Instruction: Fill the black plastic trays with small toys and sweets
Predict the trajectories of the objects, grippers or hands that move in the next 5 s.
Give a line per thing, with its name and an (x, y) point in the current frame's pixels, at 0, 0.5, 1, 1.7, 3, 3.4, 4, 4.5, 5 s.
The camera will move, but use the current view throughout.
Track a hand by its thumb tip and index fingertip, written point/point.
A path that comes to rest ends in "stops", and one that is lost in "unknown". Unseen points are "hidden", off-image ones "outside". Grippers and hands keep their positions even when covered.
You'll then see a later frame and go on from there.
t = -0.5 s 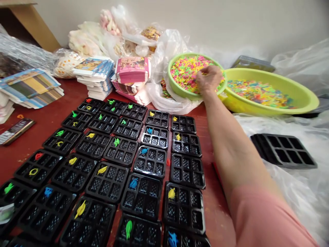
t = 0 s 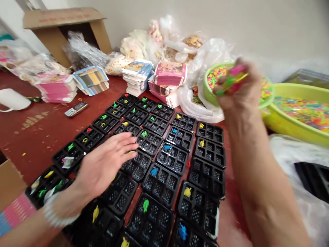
handful of colorful plastic toy rings: (231, 80) (172, 122) (125, 155) (119, 141) (102, 174) (96, 171) (90, 166) (86, 173) (59, 179)
right hand: (233, 60)/(238, 70) (113, 159)/(113, 154) (129, 154)/(112, 142) (127, 131)/(122, 128) (105, 161)/(108, 156) (90, 167)/(97, 165) (122, 131)/(124, 132) (84, 166)/(87, 160) (106, 148)/(107, 142)

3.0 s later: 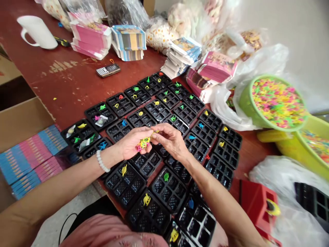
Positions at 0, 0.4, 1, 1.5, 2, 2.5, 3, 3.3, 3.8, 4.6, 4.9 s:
handful of colorful plastic toy rings: (143, 143) (136, 139) (130, 134) (128, 138) (103, 135) (109, 139) (92, 137) (81, 138) (90, 143) (102, 148) (111, 157)
left hand: (154, 131)/(154, 135) (142, 127)/(145, 131) (135, 121)/(139, 126) (134, 130)/(135, 130) (111, 127)/(116, 123) (108, 127)/(124, 124) (95, 130)/(105, 121) (82, 131)/(95, 122) (90, 135)/(106, 127) (102, 138)/(113, 131) (115, 149)/(122, 143)
right hand: (153, 134)/(151, 130) (141, 134)/(142, 135) (158, 111)/(157, 112) (131, 132)/(129, 127) (142, 122)/(142, 116) (114, 141)/(110, 133) (121, 128)/(122, 126) (116, 132)/(114, 131) (97, 138)/(94, 137) (134, 165)/(132, 161) (114, 170)/(111, 164)

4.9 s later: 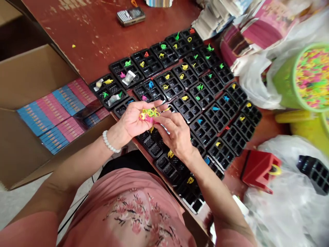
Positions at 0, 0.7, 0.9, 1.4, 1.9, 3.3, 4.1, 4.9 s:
handful of colorful plastic toy rings: (149, 114) (148, 113) (152, 112) (133, 121) (141, 113) (191, 96) (193, 89) (202, 99)
left hand: (153, 106)/(161, 101) (153, 105)/(160, 99) (155, 106)/(162, 96) (136, 116)/(140, 105) (145, 109)/(151, 95) (197, 95)/(202, 87) (201, 89)/(204, 80) (211, 98)/(216, 91)
right hand: (155, 125)/(152, 119) (155, 134)/(152, 129) (161, 127)/(156, 123) (149, 127)/(150, 129) (185, 110)/(183, 110) (220, 82)/(215, 79) unknown

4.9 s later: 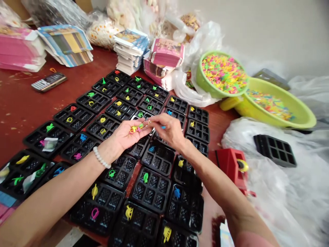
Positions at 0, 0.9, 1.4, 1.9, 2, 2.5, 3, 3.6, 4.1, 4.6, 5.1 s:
handful of colorful plastic toy rings: (136, 128) (149, 139) (147, 139) (143, 141) (139, 140) (144, 146) (134, 149) (133, 159) (139, 176) (139, 172) (124, 169)
green toy ring: hidden (155, 137) (172, 122) stops
yellow toy ring: hidden hidden hidden (164, 136) (171, 132) hidden hidden (162, 139) stops
pink toy ring: hidden hidden hidden hidden hidden hidden (159, 151) (156, 160) (154, 161) (153, 162) (151, 163)
green toy ring: hidden hidden hidden hidden hidden hidden hidden hidden hidden (148, 170) (142, 205)
left hand: (143, 124)/(145, 116) (155, 134)/(162, 127) (151, 133)/(159, 128) (150, 136)/(157, 130) (147, 134)/(153, 129) (150, 137)/(157, 135) (140, 142)/(147, 138) (140, 157)/(147, 142) (145, 174)/(157, 163) (144, 174)/(160, 155) (128, 163)/(139, 152)
right hand: (154, 119)/(150, 118) (158, 137)/(156, 137) (174, 120)/(172, 118) (165, 137)/(163, 137) (171, 133)/(169, 133) (152, 151)/(148, 147) (159, 160)/(157, 157) (158, 165)/(154, 164) (149, 168)/(141, 162) (150, 168)/(145, 161) (147, 200)/(143, 195)

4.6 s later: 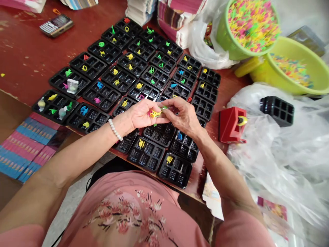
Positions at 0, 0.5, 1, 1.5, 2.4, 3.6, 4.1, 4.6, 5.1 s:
handful of colorful plastic toy rings: (155, 113) (141, 111) (146, 126) (144, 132) (141, 151) (164, 167) (156, 145) (172, 153) (176, 143)
green toy ring: (164, 108) (158, 133) hidden hidden hidden (159, 139) (159, 139) (159, 139) hidden
green toy ring: hidden hidden hidden hidden hidden (172, 164) (185, 151) hidden hidden
left hand: (160, 112)/(174, 102) (146, 105)/(154, 100) (150, 116)/(159, 116) (151, 126)/(158, 123) (149, 140)/(157, 135) (169, 165)/(182, 156) (167, 140)/(173, 133) (177, 149)/(187, 147) (180, 137)/(189, 136)
right hand: (165, 109)/(160, 104) (161, 132)/(157, 129) (153, 124)/(149, 124) (154, 127)/(150, 124) (150, 152)/(146, 147) (177, 171)/(172, 163) (189, 154)/(186, 151) (174, 161)/(170, 155) (185, 153)/(183, 151)

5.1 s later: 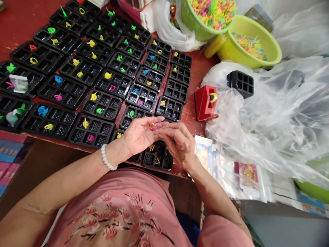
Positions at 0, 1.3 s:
left hand: (156, 120)/(164, 117) (154, 120)/(158, 115)
right hand: (162, 133)/(159, 131) (165, 127)/(164, 123)

